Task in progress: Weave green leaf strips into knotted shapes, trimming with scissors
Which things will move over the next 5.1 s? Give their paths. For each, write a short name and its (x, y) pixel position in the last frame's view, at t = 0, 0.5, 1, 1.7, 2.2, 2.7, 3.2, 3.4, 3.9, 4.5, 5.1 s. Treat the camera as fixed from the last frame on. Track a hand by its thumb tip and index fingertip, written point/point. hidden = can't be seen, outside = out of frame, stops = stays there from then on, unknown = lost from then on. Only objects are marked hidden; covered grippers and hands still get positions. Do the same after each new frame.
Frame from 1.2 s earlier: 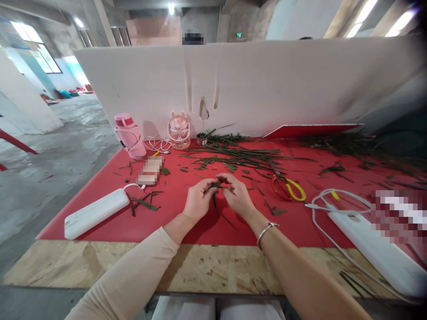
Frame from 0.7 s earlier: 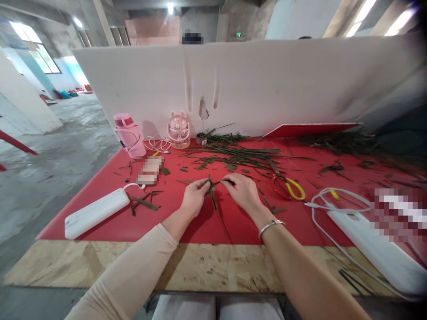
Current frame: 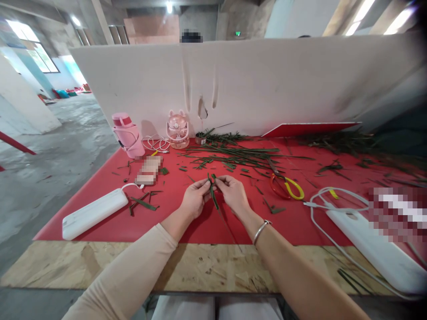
knotted green leaf strips: (213, 188) (213, 187) (207, 186) (209, 184) (204, 185) (207, 184) (209, 185) (210, 183) (208, 182) (203, 182) (206, 185)
left hand: (212, 183)/(212, 179) (212, 182)/(212, 180) (205, 178)/(204, 177) (208, 179)/(207, 176) (205, 179)/(202, 176) (208, 179)/(206, 176) (210, 181)/(209, 177) (210, 181)/(209, 177) (209, 181)/(206, 177) (202, 176)/(198, 172) (207, 180)/(207, 177)
right hand: (217, 179)/(215, 179) (215, 181)/(216, 178) (222, 186)/(222, 178) (209, 178)/(206, 179) (210, 184)/(200, 178) (211, 178)/(208, 183) (213, 175)/(214, 181) (214, 176)/(216, 170) (211, 178)/(205, 176) (210, 185)/(203, 174) (208, 184)/(205, 180)

